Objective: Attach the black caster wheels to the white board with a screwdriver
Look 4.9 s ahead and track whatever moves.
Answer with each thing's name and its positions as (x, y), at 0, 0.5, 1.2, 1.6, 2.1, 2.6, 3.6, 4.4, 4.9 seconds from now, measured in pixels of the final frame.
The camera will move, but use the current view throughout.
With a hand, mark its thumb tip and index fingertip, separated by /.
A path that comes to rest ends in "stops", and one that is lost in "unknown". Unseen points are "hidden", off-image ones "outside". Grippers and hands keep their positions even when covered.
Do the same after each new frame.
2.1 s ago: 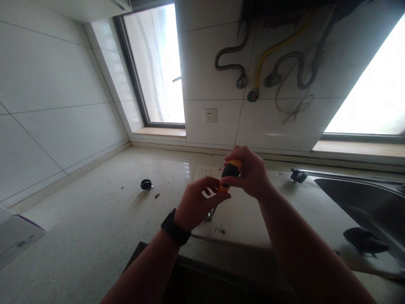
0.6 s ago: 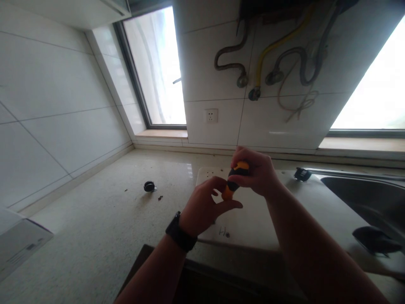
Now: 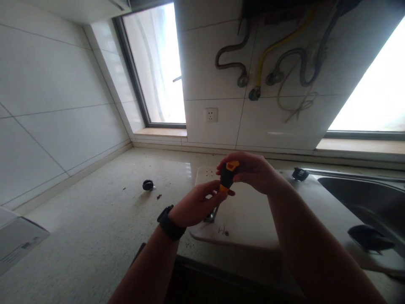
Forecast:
orange and black screwdriver: (225, 183) (227, 180) (229, 184) (225, 181) (224, 183) (224, 184) (226, 193) (215, 194) (216, 193)
left hand: (227, 194)/(234, 191) (234, 194)/(231, 189) (237, 207)/(227, 190) (229, 197)/(231, 192) (226, 204)/(219, 199) (222, 200)/(227, 208) (190, 213)/(199, 223) (193, 226)/(198, 238) (194, 227)/(200, 237)
right hand: (234, 181)/(227, 162) (227, 176)/(224, 165) (222, 182)/(228, 168) (238, 177)/(222, 154) (221, 183)/(229, 161) (228, 178)/(223, 162) (239, 190)/(223, 175) (224, 190)/(213, 176) (210, 174)/(230, 175)

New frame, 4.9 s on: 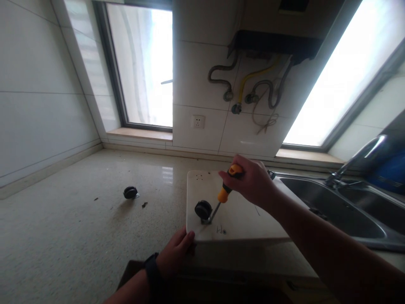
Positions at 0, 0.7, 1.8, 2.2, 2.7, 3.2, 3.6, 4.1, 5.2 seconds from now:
right hand: (219, 176)/(235, 176) (236, 192)/(222, 171) (219, 185)/(232, 173) (228, 185)/(219, 164) (223, 180)/(227, 168) (231, 187)/(228, 175) (221, 179)/(234, 176) (232, 184)/(227, 169) (228, 185)/(225, 168)

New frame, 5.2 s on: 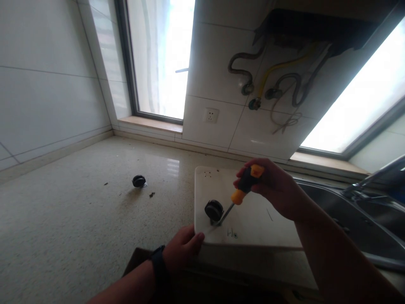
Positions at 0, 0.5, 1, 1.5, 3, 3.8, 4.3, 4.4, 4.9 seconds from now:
right hand: (249, 186)/(248, 167) (237, 180)/(256, 170) (257, 189)/(249, 172) (242, 175)/(252, 175) (252, 187)/(243, 158) (242, 183)/(246, 167) (255, 183)/(249, 168) (256, 185)/(248, 164) (246, 185)/(253, 171)

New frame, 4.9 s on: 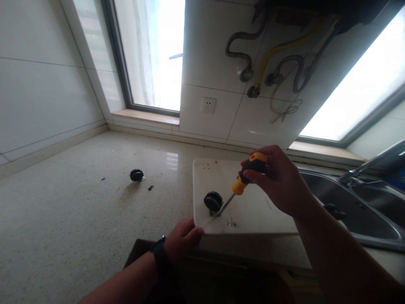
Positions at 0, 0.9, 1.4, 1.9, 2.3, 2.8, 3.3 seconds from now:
right hand: (244, 174)/(253, 159) (243, 175)/(248, 155) (243, 172)/(246, 149) (240, 177)/(245, 156) (248, 169)/(246, 157) (244, 173)/(250, 158) (252, 176)/(246, 152)

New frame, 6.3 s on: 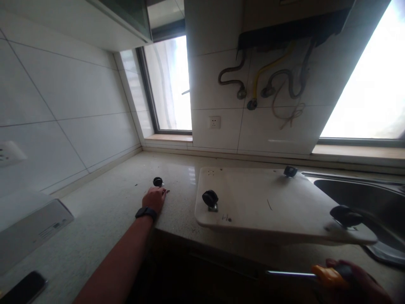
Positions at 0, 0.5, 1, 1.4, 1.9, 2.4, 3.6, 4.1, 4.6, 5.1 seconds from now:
orange and black screwdriver: hidden hidden hidden hidden (301, 295) (317, 290) (322, 303) (299, 289) (304, 225) (254, 176)
small dark screw: hidden hidden hidden (164, 190) (184, 211) (241, 272) (238, 263) (242, 239) (245, 223) (218, 203)
left hand: (166, 192)/(165, 192) (164, 192)/(162, 192) (165, 192)/(162, 192) (164, 191)/(164, 190) (195, 207)/(197, 206) (237, 278)/(238, 275) (234, 269)/(236, 266) (238, 287)/(247, 268) (207, 231)/(220, 226) (209, 229)/(217, 222)

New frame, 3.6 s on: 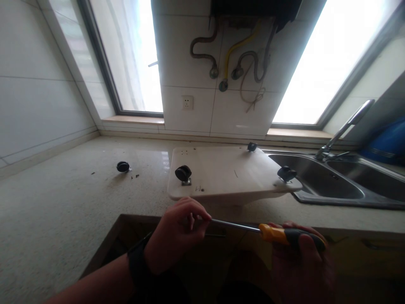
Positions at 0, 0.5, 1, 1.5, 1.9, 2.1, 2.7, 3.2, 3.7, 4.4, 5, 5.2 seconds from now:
orange and black screwdriver: (271, 232) (255, 230) (261, 181) (225, 143) (212, 132) (202, 130) (203, 129) (202, 130) (203, 129) (202, 137) (195, 143) (195, 143)
small dark screw: (209, 219) (214, 201) (216, 190) (192, 173) (188, 166) (182, 166) (185, 166) (185, 168) (191, 169) (186, 171) (179, 170) (179, 170)
left hand: (206, 224)/(208, 221) (209, 237)/(218, 219) (181, 202)/(194, 195) (183, 200)/(191, 192) (184, 201)/(186, 192) (184, 199)/(189, 186) (183, 197)/(188, 190) (178, 196)/(184, 188) (175, 195)/(183, 188) stops
right hand: (282, 232)/(288, 231) (253, 237)/(262, 226) (282, 170)/(285, 164) (236, 123)/(246, 119) (217, 111)/(227, 105) (204, 109)/(213, 103) (205, 107)/(211, 103) (203, 106)/(209, 101) (202, 104)/(207, 103) (204, 117)/(209, 118) (197, 124)/(204, 119) (197, 124)/(204, 119)

